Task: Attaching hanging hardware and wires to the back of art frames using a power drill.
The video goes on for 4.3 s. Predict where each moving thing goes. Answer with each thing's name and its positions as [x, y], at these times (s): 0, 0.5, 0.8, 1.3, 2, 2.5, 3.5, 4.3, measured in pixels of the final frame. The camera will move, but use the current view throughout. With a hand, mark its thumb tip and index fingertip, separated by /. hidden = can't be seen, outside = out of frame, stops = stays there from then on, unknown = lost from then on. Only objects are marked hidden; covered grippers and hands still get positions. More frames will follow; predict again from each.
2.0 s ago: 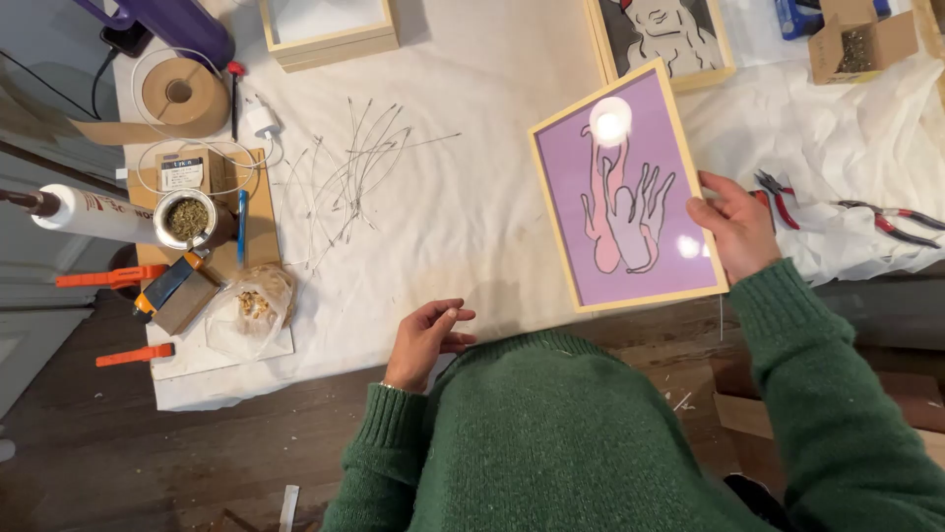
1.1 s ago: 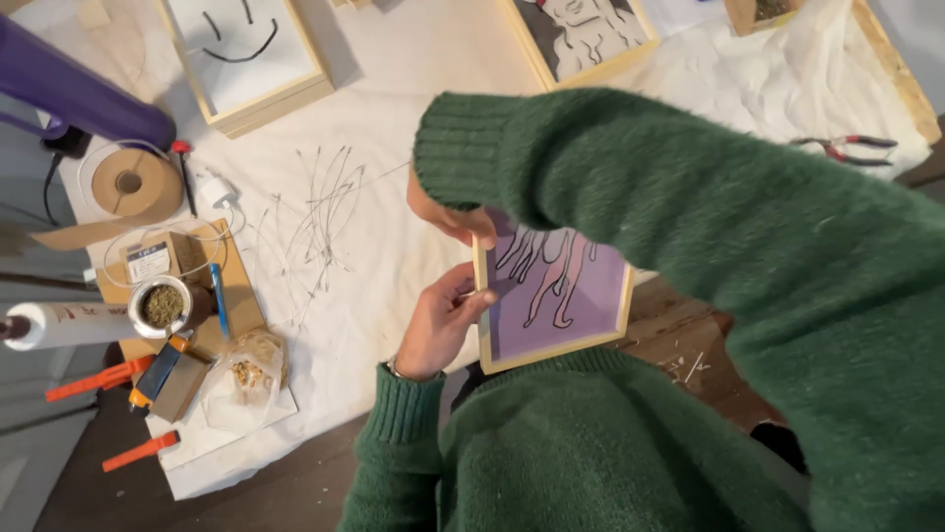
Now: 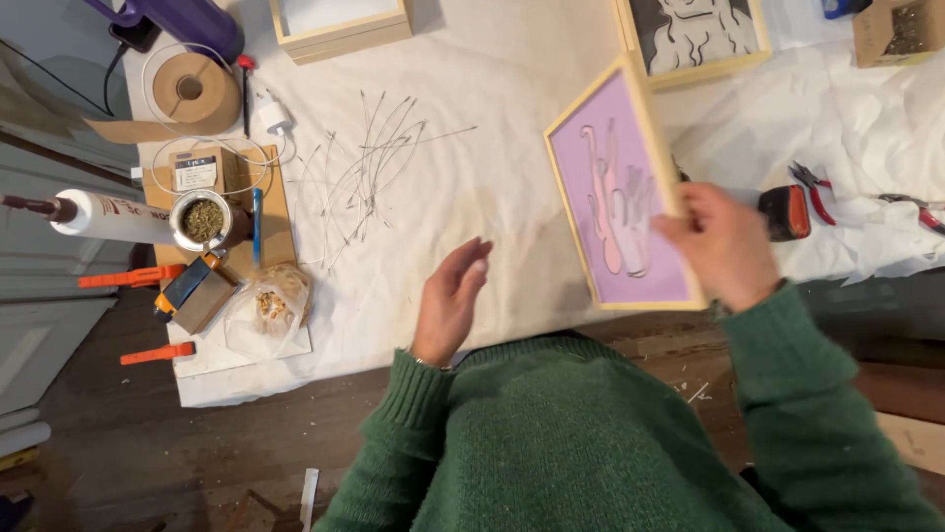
wooden frame with purple artwork: [620, 195] [504, 239] [509, 244] [513, 220] stops
orange and black cordless drill: [768, 214] [768, 214] [768, 214] [768, 214] [768, 214] [768, 214] [820, 101] [833, 153]
thin steel hanging wire with eyelets: hidden hidden hidden hidden [501, 255] [527, 245] [531, 220] [531, 220]
small brass screw: hidden hidden hidden hidden hidden hidden [640, 161] [650, 188]
left hand: [478, 263]/[476, 237] [442, 252]/[425, 240] [455, 287]/[448, 280] [381, 244]/[389, 255] [437, 278]/[443, 273] [472, 258]/[468, 247] [642, 161]/[638, 164] [641, 188]/[647, 181]
right hand: [661, 223]/[671, 197] [579, 298]/[587, 266] [584, 306]/[588, 265] [594, 300]/[602, 273] [602, 307]/[603, 289] [728, 254]/[721, 203] [720, 220]/[707, 185] [727, 263]/[726, 235]

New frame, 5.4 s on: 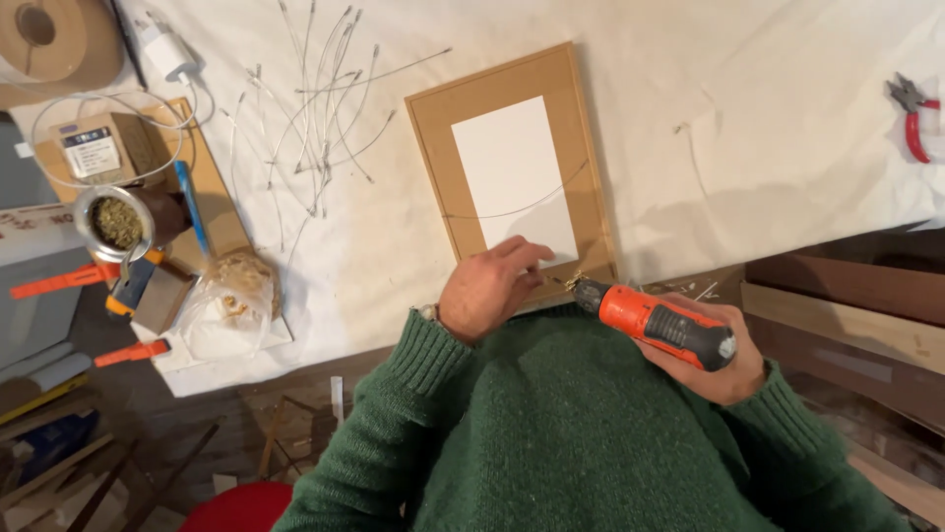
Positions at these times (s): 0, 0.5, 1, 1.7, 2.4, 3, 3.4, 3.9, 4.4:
orange and black cordless drill: [657, 321] [695, 341] [702, 351] [683, 359] [670, 365] [635, 350] [635, 353] [638, 347] [638, 345]
thin steel hanging wire with eyelets: [521, 208] [467, 223] [482, 228] [504, 260] [511, 259] [501, 261] [499, 282] [496, 290] [495, 290]
small brass screw: [552, 278] [601, 267] [620, 271] [603, 261] [608, 262] [598, 257] [596, 254] stops
left hand: [538, 278]/[546, 260] [569, 183]/[557, 174] [578, 237]/[575, 239] [601, 255]/[593, 251] [608, 262]/[602, 252] [595, 258]/[595, 248] [589, 270]/[596, 243] [584, 272]/[590, 243] [582, 272]/[590, 243]
right hand: [641, 348]/[641, 313] [657, 354]/[663, 330] [661, 361]/[670, 341] [649, 355]/[665, 334] [668, 363]/[661, 340] [628, 370]/[644, 330] [631, 368]/[644, 328] stops

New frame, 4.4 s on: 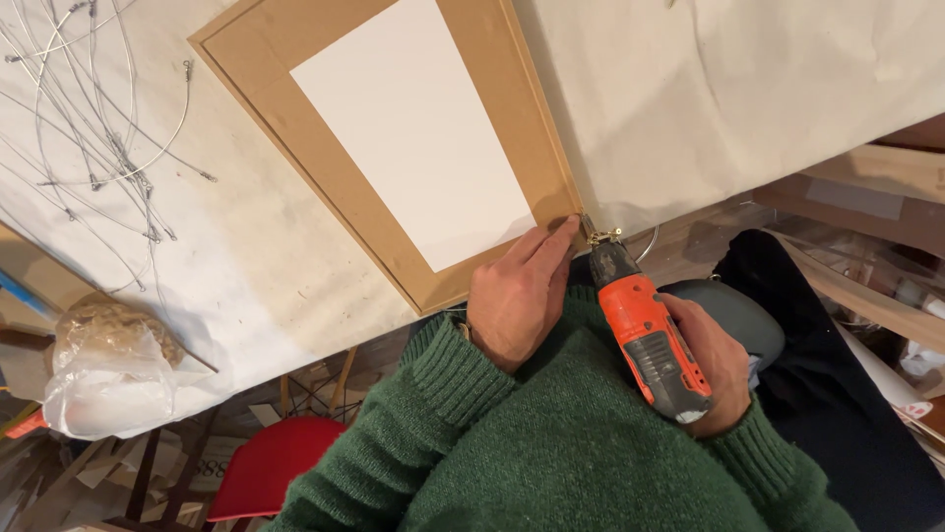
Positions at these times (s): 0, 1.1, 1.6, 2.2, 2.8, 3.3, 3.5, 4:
orange and black cordless drill: [647, 334] [642, 341] [648, 344] [648, 353] [656, 348] [665, 349] stops
left hand: [568, 259]/[575, 219] [574, 240]/[572, 219] [577, 235]/[572, 229] [582, 239]/[572, 235] stops
right hand: [644, 345]/[657, 297] [645, 361]/[659, 304] [653, 365]/[664, 307] [657, 372]/[666, 312] [657, 367]/[665, 312] [666, 363]/[675, 319] stops

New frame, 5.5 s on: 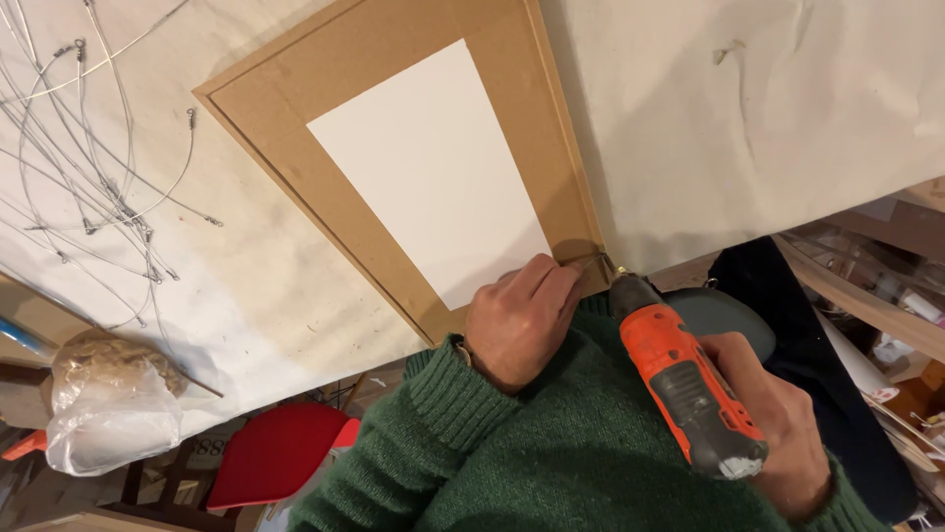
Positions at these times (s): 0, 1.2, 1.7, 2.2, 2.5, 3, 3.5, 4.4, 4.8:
orange and black cordless drill: [682, 378] [806, 324] [891, 306] [899, 306] [899, 318] [890, 342] [836, 349] [785, 340] [720, 365]
thin steel hanging wire with eyelets: [573, 260] hidden hidden hidden hidden hidden [550, 309] [577, 291] [555, 308]
small brass screw: [721, 55] hidden [733, 181] [704, 329] [672, 358] [631, 416] [615, 291] [581, 288] [517, 309]
left hand: [579, 284]/[576, 274] [672, 67]/[678, 45] [690, 178]/[694, 167] [673, 291]/[673, 277] [648, 319]/[641, 309] [611, 370]/[620, 379] [474, 339]/[456, 326] [500, 314]/[511, 317] [490, 324]/[488, 315]
right hand: [680, 392]/[695, 349] [772, 355]/[811, 292] [822, 318]/[847, 280] [804, 345]/[808, 299] [807, 351]/[809, 326] [795, 367]/[792, 328] [788, 374]/[764, 331] [751, 366]/[731, 330] [685, 381]/[666, 349]

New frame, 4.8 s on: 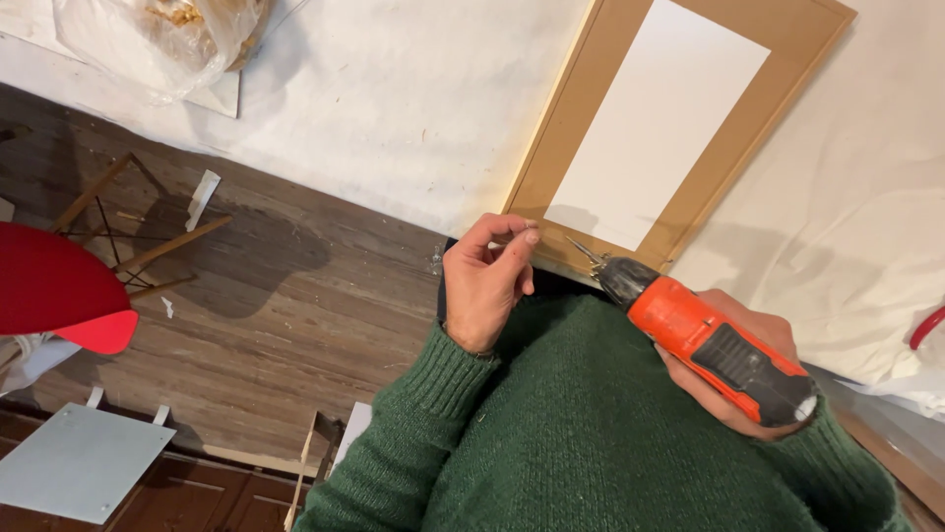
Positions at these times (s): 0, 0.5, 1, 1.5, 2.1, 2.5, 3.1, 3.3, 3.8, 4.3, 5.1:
orange and black cordless drill: [709, 343] [700, 344] [699, 352] [657, 351] [562, 330] [564, 328] [560, 323] [559, 322] [563, 317] stops
thin steel hanging wire with eyelets: [608, 251] [610, 215] [610, 218] [614, 258] [604, 255] [604, 254] [606, 255] [605, 254] [600, 245] [603, 243] [606, 239]
small brass screw: [569, 238] [553, 242] [552, 250] [539, 236] [524, 220] [524, 219] [523, 216] [522, 215] stops
left hand: [533, 237]/[534, 230] [548, 250]/[555, 243] [548, 259]/[550, 248] [528, 273]/[538, 256] [522, 223]/[497, 222] [520, 223]/[496, 220] [520, 222]/[496, 219] [519, 220]/[496, 218] [516, 216]/[512, 198] [516, 215]/[519, 201] [517, 213]/[523, 195]
right hand: [664, 354]/[671, 321] [653, 356]/[656, 323] [665, 369]/[662, 322] [649, 392]/[647, 331] [571, 355]/[577, 299] [570, 354]/[582, 293] [569, 347]/[574, 290] [568, 346]/[571, 292] [565, 340]/[576, 292] [557, 338]/[576, 292] [563, 339]/[585, 298]

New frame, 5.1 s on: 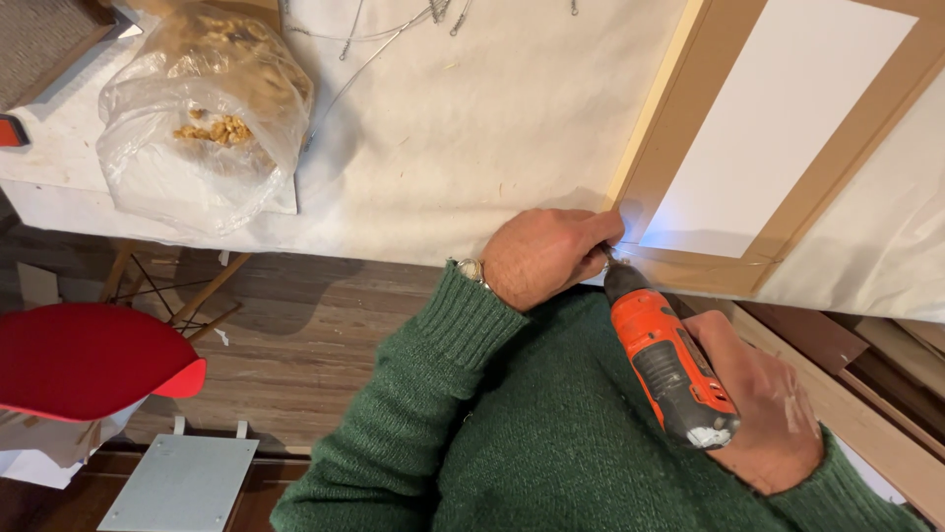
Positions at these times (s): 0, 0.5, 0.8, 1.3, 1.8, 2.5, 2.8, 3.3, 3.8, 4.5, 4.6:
orange and black cordless drill: [669, 359] [672, 357] [673, 356] [674, 353] [678, 359] [670, 327] [858, 314] outside stops
left hand: [602, 256]/[608, 236] [601, 257]/[608, 235] [605, 258]/[609, 235] [603, 247]/[599, 203] [601, 264]/[583, 256] [597, 256]/[582, 246] [601, 278]/[595, 237] [593, 286]/[609, 237] [600, 278]/[622, 234] [624, 293]/[667, 196] [623, 293]/[662, 192]
right hand: [668, 382]/[687, 336] [670, 383]/[689, 337] [670, 381]/[689, 333] [673, 374]/[689, 332] [673, 386]/[692, 336] [675, 358]/[697, 316] [818, 357]/[860, 292] [861, 322]/[902, 290] [773, 303]/[783, 286] [633, 316]/[657, 260] [638, 315]/[664, 262]

